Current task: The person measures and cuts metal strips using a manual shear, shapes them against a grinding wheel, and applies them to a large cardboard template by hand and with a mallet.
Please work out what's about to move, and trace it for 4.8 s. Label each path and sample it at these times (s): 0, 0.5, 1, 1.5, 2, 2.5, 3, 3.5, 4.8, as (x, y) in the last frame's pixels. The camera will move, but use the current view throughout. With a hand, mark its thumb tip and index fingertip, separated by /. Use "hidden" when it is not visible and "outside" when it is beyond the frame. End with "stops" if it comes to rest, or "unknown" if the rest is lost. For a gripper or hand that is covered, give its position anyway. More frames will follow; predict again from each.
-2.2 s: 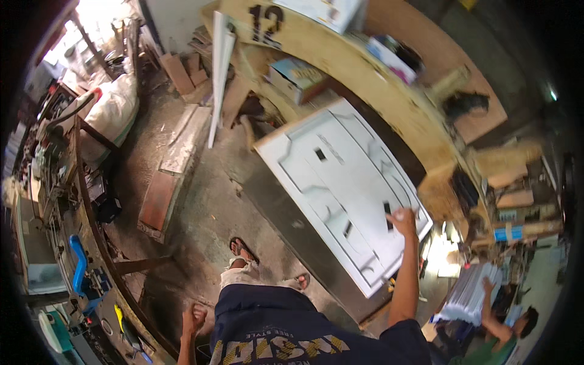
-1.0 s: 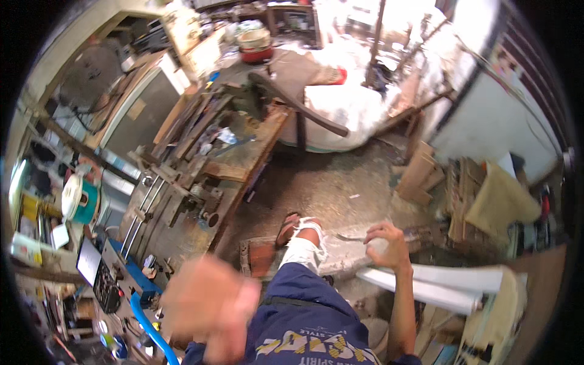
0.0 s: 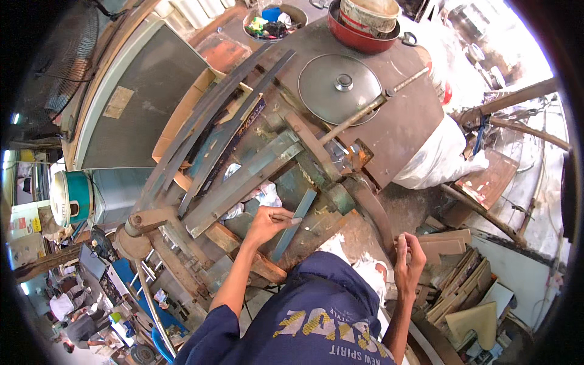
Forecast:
long dark steel strip: (235, 124) (235, 124) (235, 124) (237, 106) (189, 135) (202, 189) (290, 145) (300, 141) (277, 289)
rusty shear lever: (379, 219) (384, 227) (396, 227) (392, 221) (392, 221) (390, 225) (408, 235) (401, 230) (406, 252)
left hand: (294, 221)/(293, 217) (269, 162)/(263, 152) (263, 180)/(260, 180) (209, 135)/(209, 136) (126, 174)/(123, 179) (187, 197)/(179, 198) (247, 177)/(253, 164) (275, 159)/(286, 145) (384, 284)/(372, 281)
right hand: (401, 239)/(399, 239) (403, 241)/(390, 243) (404, 244)/(399, 240) (405, 237)/(398, 238) (397, 256)/(397, 273) (430, 289)/(441, 308) (443, 301)/(459, 310) (443, 304)/(453, 304) (406, 320)/(433, 308)

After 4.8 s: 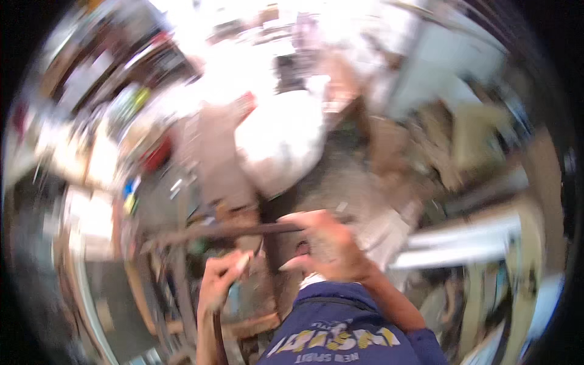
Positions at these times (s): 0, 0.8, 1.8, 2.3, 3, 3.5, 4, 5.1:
long dark steel strip: (219, 330) outside outside outside outside outside (379, 361) (185, 270)
rusty shear lever: (255, 229) hidden hidden hidden (278, 230) (278, 230) (278, 230) (252, 233)
left hand: (246, 264)/(255, 269) outside outside outside outside outside (374, 353)/(371, 350) (193, 274)/(196, 278)
right hand: (300, 258)/(301, 224) outside outside outside outside outside/(457, 362) (423, 337)/(421, 331) (287, 237)/(318, 228)

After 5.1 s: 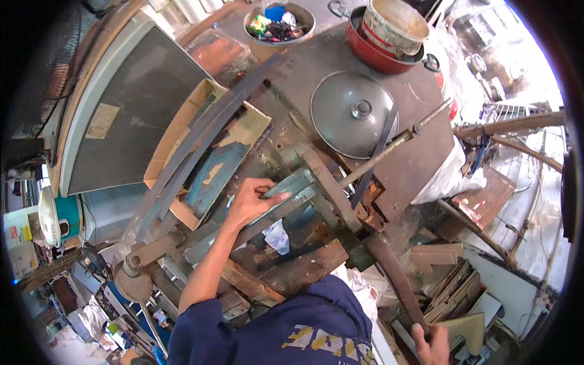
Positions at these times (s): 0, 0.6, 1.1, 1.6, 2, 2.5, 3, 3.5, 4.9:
long dark steel strip: (287, 186) (288, 189) (275, 181) (258, 150) (266, 161) (286, 186) outside outside outside
rusty shear lever: (397, 278) (398, 286) (373, 257) (377, 256) (370, 247) (377, 264) hidden hidden hidden
left hand: (286, 196)/(278, 195) (293, 188)/(282, 189) (268, 176)/(263, 176) (241, 155)/(238, 144) (248, 157)/(252, 153) (284, 192)/(277, 161) outside outside outside
right hand: (412, 327)/(418, 332) (419, 330)/(427, 325) (389, 289)/(391, 290) (386, 293)/(394, 293) (387, 293)/(395, 293) (397, 296)/(407, 287) outside outside outside

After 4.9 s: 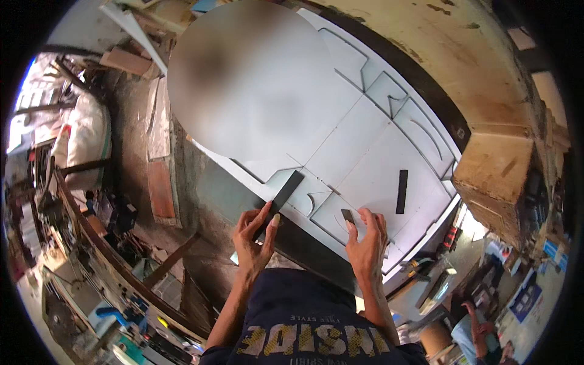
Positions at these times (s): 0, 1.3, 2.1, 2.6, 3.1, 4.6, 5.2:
long dark steel strip: (277, 203) (289, 201) (289, 202) (283, 209) (282, 210) (73, 213) (45, 171)
small pointed metal piece: (348, 216) (352, 221) (329, 209) (303, 209) (292, 206) hidden hidden
left hand: (271, 219)/(271, 202) (277, 211)/(271, 212) (278, 210)/(272, 210) (282, 209)/(277, 207) (281, 211)/(276, 209) (68, 223)/(72, 223) (53, 198)/(55, 196)
right hand: (355, 225)/(362, 214) (359, 229)/(358, 218) (333, 215)/(333, 201) (307, 214)/(308, 208) (301, 212)/(297, 208) (76, 201)/(84, 201) (38, 149)/(41, 147)

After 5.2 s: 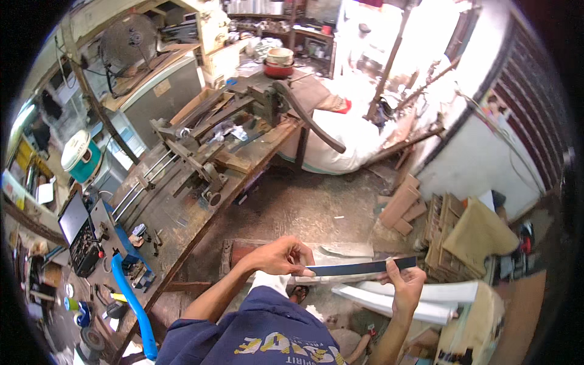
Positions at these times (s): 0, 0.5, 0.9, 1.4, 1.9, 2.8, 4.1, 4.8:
long dark steel strip: (356, 268) (252, 100) (225, 123) (232, 123) (254, 106) (256, 106) (283, 85) outside
rusty shear lever: (310, 123) (310, 123) (302, 122) (297, 97) (303, 103) (312, 116) (294, 105) hidden
left hand: (311, 277)/(310, 272) (235, 119)/(234, 120) (208, 131)/(205, 131) (213, 130)/(210, 130) (247, 111)/(244, 114) (247, 111)/(243, 113) (283, 86)/(282, 84) (388, 349)/(387, 343)
right hand: (393, 260)/(391, 266) (384, 148)/(374, 159) (323, 131)/(324, 143) (321, 92)/(335, 101) (326, 89)/(333, 92) (322, 92)/(342, 100) (308, 99)/(314, 92) outside

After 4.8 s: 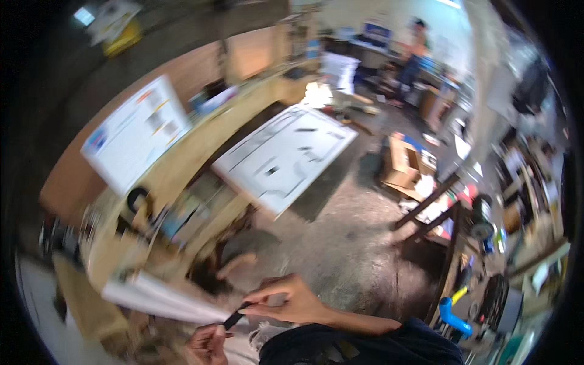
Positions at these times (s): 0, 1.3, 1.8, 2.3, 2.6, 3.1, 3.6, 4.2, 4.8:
long dark steel strip: (235, 318) (456, 273) (475, 250) (487, 239) (480, 238) (473, 237) (471, 236) (476, 238) (483, 230)
left hand: (218, 329)/(217, 329) (454, 223)/(453, 225) (476, 211)/(456, 220) (478, 214)/(462, 224) (479, 213)/(465, 223) (478, 213)/(463, 222) (479, 213)/(463, 223) (478, 214)/(462, 223) (477, 221)/(474, 227)
right hand: (253, 314)/(245, 303) (459, 272)/(456, 273) (476, 252)/(475, 255) (486, 241)/(487, 242) (479, 240)/(482, 240) (469, 238)/(474, 238) (467, 238)/(473, 237) (473, 239)/(477, 240) (487, 229)/(487, 234)

